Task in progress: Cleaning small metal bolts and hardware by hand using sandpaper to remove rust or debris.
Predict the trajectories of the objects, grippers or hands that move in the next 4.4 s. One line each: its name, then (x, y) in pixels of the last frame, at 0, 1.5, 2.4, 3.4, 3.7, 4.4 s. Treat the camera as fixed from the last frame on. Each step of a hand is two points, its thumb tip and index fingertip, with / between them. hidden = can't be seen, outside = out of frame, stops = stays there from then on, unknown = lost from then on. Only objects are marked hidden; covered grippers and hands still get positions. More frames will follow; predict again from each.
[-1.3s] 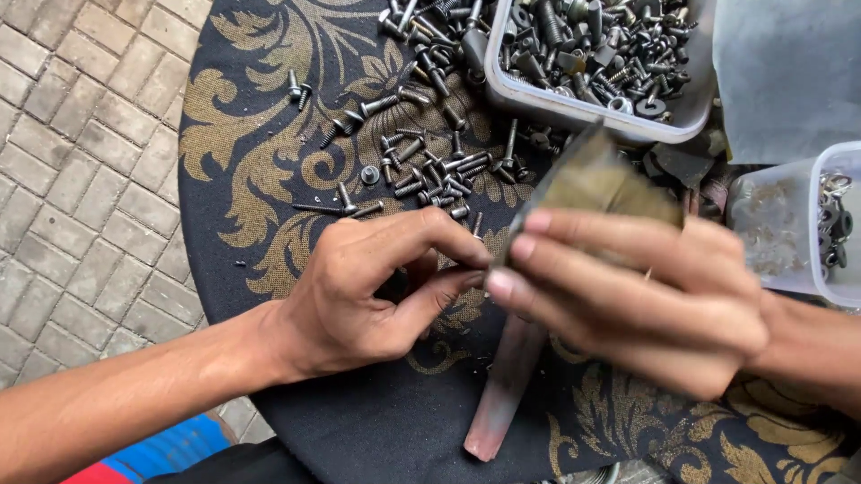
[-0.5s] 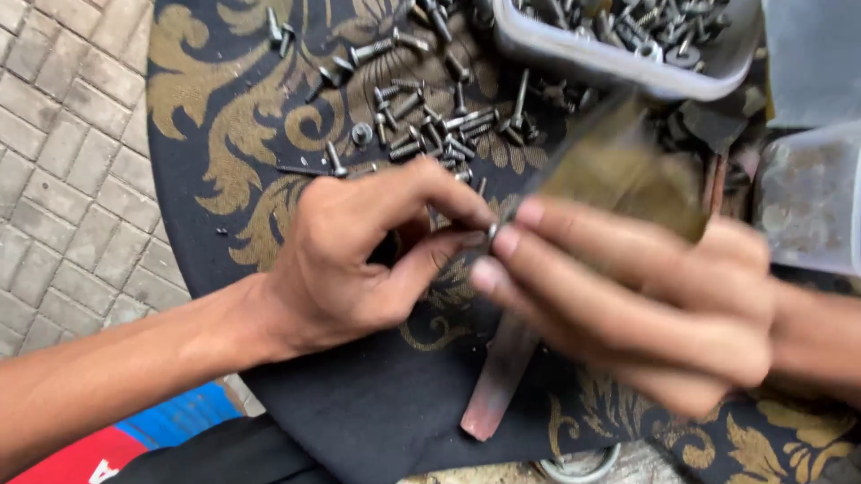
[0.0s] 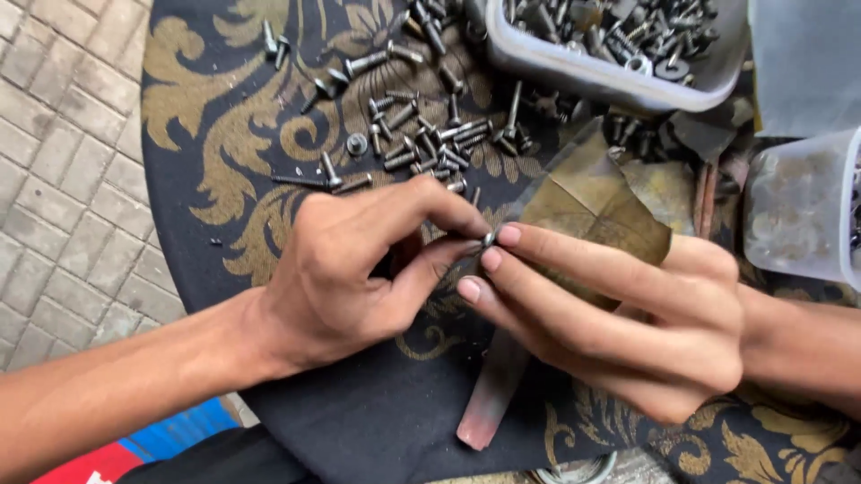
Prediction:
small creased sandpaper piece: (585, 208) (620, 173) (612, 145) (553, 170) (554, 172) (552, 244)
left hand: (466, 236)/(468, 233) (471, 242)/(480, 232) (477, 247)/(479, 240) (443, 212)/(465, 212) (447, 201)/(449, 194) (346, 194)/(334, 165)
right hand: (450, 424)/(475, 293) (551, 253)/(499, 247) (581, 230)/(511, 201) (546, 208)/(487, 192) (543, 195)/(504, 190) (559, 252)/(559, 206)

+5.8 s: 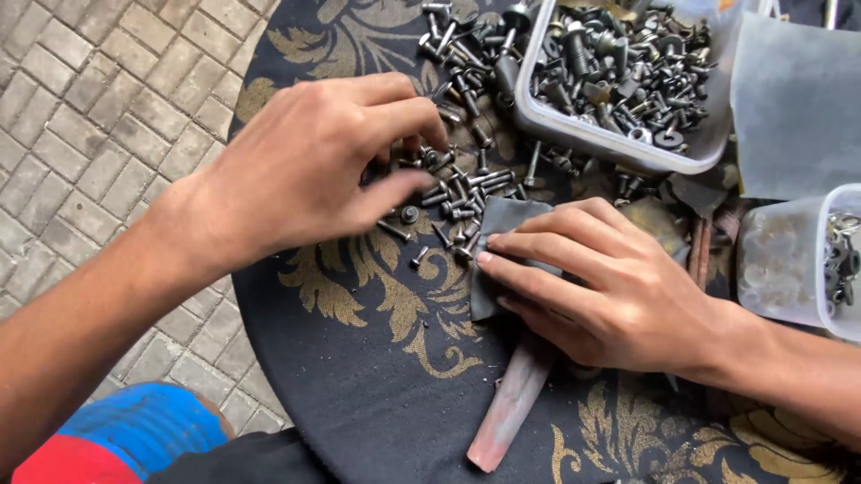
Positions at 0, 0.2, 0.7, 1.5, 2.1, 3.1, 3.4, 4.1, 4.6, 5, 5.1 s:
small creased sandpaper piece: (503, 255) (507, 259) (512, 255) (532, 272) (515, 273) (529, 284) (537, 289) (538, 292) (530, 283) stops
short dark steel bolt: hidden hidden hidden hidden hidden (514, 162) (500, 227) hidden hidden hidden hidden
left hand: (430, 182)/(430, 148) (449, 173)/(436, 143) (454, 159)/(438, 142) (547, 224)/(521, 232) (459, 121)/(457, 72) (492, 164)/(507, 147) (513, 243)/(525, 231) (513, 262)/(507, 260) (510, 258)/(484, 260) (518, 265)/(511, 254) (523, 276)/(517, 251)
right hand: (505, 302)/(482, 263) (504, 304)/(484, 265) (508, 298)/(488, 260) (566, 259)/(553, 241) (543, 272)/(518, 250) (539, 258)/(521, 232) (545, 239)/(535, 223) (558, 222)/(559, 219) (571, 236)/(576, 227) (540, 259)/(545, 245) (538, 266)/(546, 260)

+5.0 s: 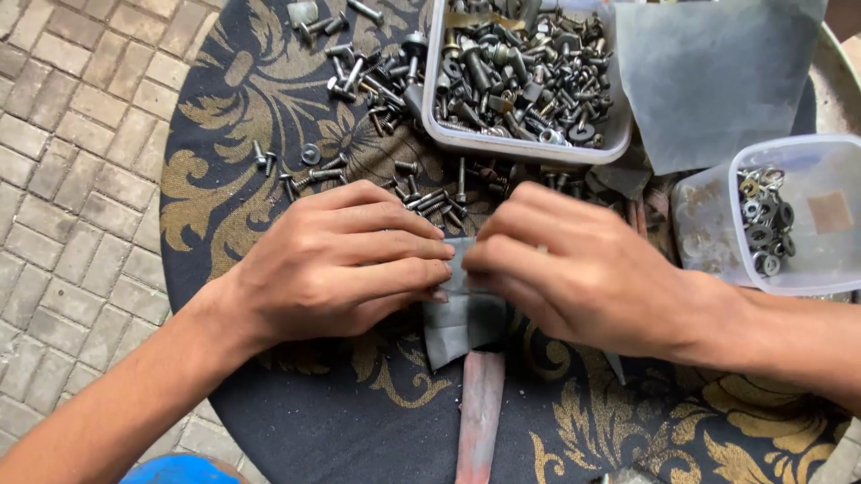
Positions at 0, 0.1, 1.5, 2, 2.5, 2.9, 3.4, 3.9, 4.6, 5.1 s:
small creased sandpaper piece: (464, 304) (462, 305) (443, 294) (452, 257) stops
left hand: (444, 286)/(440, 274) (450, 296)/(443, 272) (434, 255)/(434, 258) (431, 280)/(442, 272) (431, 301)/(418, 302) (426, 296)/(425, 306) (436, 290)/(427, 302) (442, 306)/(440, 291) (440, 289)/(425, 272) (433, 286)/(421, 271)
right hand: (473, 273)/(476, 258) (474, 279)/(483, 271) (479, 344)/(469, 319) (465, 278)/(474, 257) (469, 275)/(469, 266) (470, 295)/(487, 278) (490, 275)/(477, 267) (487, 296)/(461, 285) (491, 286)/(475, 274) (482, 296)/(471, 288)

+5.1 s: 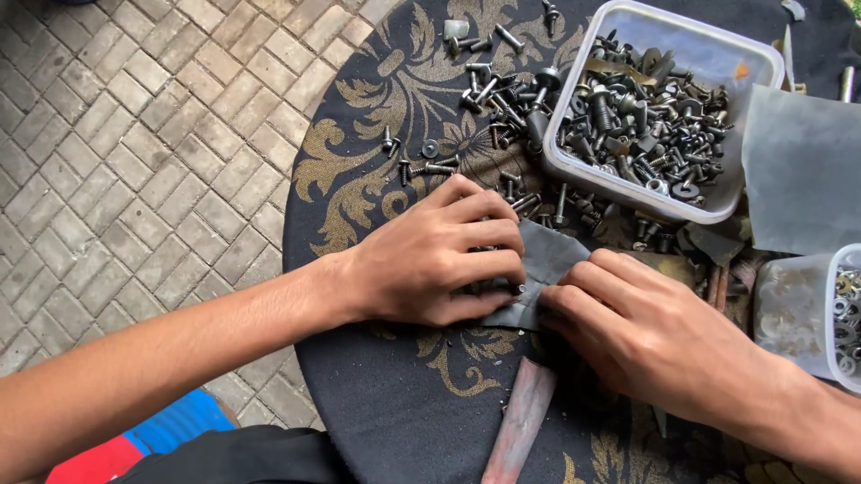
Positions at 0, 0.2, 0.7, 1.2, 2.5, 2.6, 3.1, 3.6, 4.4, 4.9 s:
left hand: (519, 291)/(510, 275) (518, 293)/(510, 277) (520, 293)/(513, 275) (513, 293)/(507, 272) (518, 268)/(498, 264) (518, 291)/(494, 286) (532, 284)/(511, 280) (533, 305)/(504, 304) (534, 305)/(508, 310) (538, 299)/(516, 303)
right hand: (558, 314)/(548, 304) (555, 316)/(554, 306) (553, 309)/(558, 300) (561, 293)/(555, 287) (554, 310)/(543, 292) (561, 308)/(543, 293) (562, 298)/(556, 286) (559, 299)/(559, 287) (552, 310)/(568, 310) (560, 298)/(602, 322)

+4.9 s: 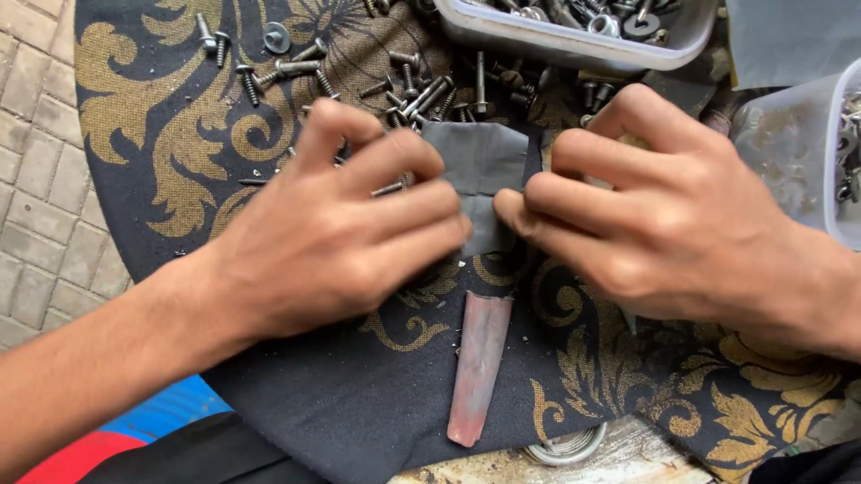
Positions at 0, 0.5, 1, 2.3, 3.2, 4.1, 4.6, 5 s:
small creased sandpaper piece: (478, 186) (481, 177) (472, 204) (472, 204) (460, 240) (449, 242) (449, 236) (458, 236)
small flat-headed steel bolt: hidden hidden (508, 175) (492, 152) hidden hidden hidden hidden
left hand: (467, 216)/(444, 224) (462, 212)/(453, 204) (426, 205)/(417, 199) (459, 264)/(436, 231) (386, 303)/(420, 256) (381, 291)/(396, 259) (386, 286)/(401, 256) (386, 278)/(407, 255)
right hand: (498, 205)/(558, 222) (503, 223)/(523, 218) (529, 166)/(505, 162) (500, 167)/(493, 148) (479, 187)/(463, 163) (441, 224)/(429, 205) (436, 232)/(452, 224) (456, 188)/(475, 188)

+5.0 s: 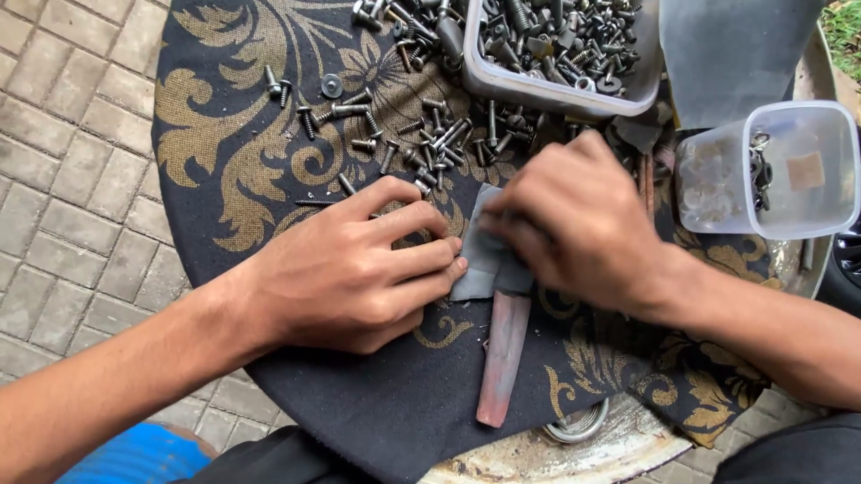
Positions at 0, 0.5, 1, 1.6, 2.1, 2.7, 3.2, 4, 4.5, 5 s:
small creased sandpaper piece: (490, 250) (490, 249) (496, 256) (498, 254) (511, 254) (511, 254) (504, 246) (595, 216) (542, 253) (556, 247)
shiny round-headed bolt: hidden hidden hidden hidden hidden hidden (506, 161) (521, 217) hidden hidden
left hand: (440, 284)/(455, 265) (446, 284)/(458, 267) (453, 292)/(463, 270) (449, 298)/(467, 275) (506, 147)/(483, 151) (498, 132)/(496, 115) (510, 182)/(501, 165) (512, 229)/(518, 214) (494, 228)/(512, 222) (493, 239)/(513, 234)
right hand: (486, 213)/(502, 213) (478, 221)/(499, 220) (502, 212)/(490, 210) (507, 202)/(490, 190) (558, 177)/(560, 161) (542, 185)/(548, 165) (489, 266)/(506, 168) (548, 236)/(579, 205) (545, 290)/(518, 268) (555, 295)/(530, 260)

